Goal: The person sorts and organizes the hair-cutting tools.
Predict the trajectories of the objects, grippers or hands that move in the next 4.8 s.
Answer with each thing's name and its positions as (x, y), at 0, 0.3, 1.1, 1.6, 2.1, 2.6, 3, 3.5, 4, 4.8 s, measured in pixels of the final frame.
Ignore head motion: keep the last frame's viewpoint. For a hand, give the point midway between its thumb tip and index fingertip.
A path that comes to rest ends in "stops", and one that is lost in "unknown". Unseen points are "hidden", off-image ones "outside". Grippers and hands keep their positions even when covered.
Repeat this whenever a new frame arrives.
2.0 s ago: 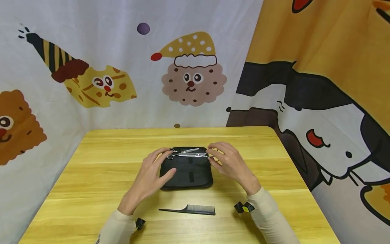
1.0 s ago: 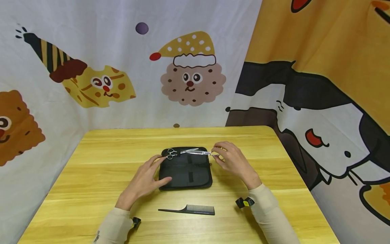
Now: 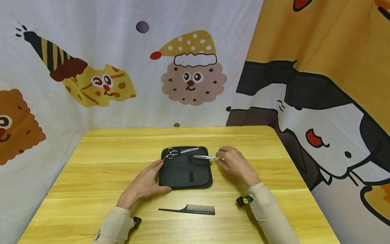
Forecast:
silver hair-cutting scissors: (210, 158) (210, 158) (206, 158) (200, 158) (197, 158) (195, 157) (193, 158) (190, 158) (186, 159) (185, 159)
right hand: (218, 159) (218, 160) (211, 159) (207, 158) (205, 158) (203, 158) (201, 158) (197, 158) (192, 158) (191, 158)

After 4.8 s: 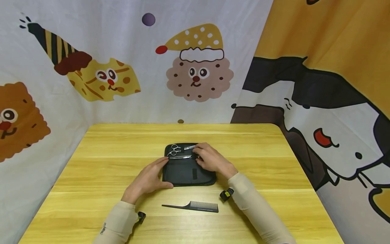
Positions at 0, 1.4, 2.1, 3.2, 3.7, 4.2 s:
right hand: (195, 155) (211, 171) stops

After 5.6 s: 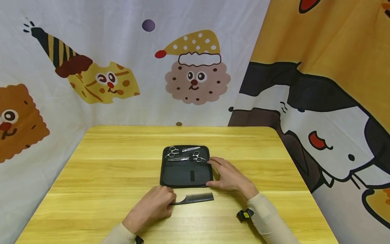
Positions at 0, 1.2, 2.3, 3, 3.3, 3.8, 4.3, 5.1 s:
black tail comb: (189, 199) (190, 167) (186, 165) (185, 167) (185, 167) (185, 167) (185, 166) (185, 159)
left hand: (168, 207) (166, 177) (162, 175) (166, 175) (166, 175) (167, 175) (175, 168) (181, 162)
right hand: (208, 173) (208, 173) (199, 161) (194, 167) (194, 167) (195, 166) (196, 164) (198, 163)

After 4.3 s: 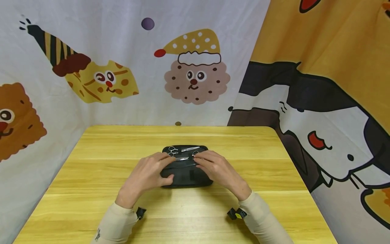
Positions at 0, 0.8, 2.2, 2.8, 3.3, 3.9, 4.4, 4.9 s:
black tail comb: (185, 166) (185, 159) (188, 157) (189, 160) (189, 159) (189, 162) (188, 164) (185, 166)
left hand: (175, 169) (181, 162) (178, 156) (175, 156) (175, 158) (173, 157) (172, 158) (171, 162)

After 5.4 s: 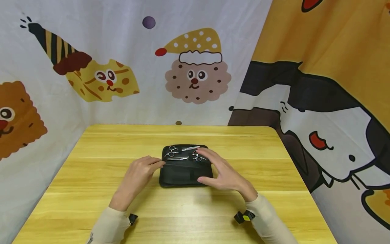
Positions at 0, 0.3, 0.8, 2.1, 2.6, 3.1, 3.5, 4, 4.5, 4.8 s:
black tail comb: (177, 170) (173, 172) (169, 174) (166, 175) (167, 176) (168, 177) (171, 177) (174, 176) (179, 175) (181, 175)
left hand: (162, 165) (157, 168) (155, 172) (152, 176) (153, 178) (154, 180) (157, 178) (161, 174) (165, 174) (169, 173)
right hand: (198, 165) (201, 167) (205, 172) (208, 177) stops

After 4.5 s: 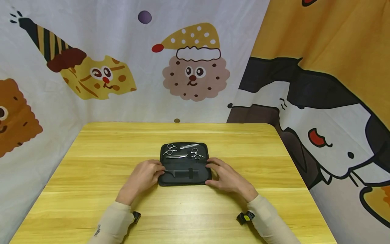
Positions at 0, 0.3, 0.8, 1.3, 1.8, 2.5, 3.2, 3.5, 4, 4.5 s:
black tail comb: (177, 174) (180, 173) (184, 173) stops
left hand: (164, 172) (167, 172) (172, 172) (176, 172) (177, 172) (178, 171) (163, 145) (163, 142) (166, 145) (167, 144)

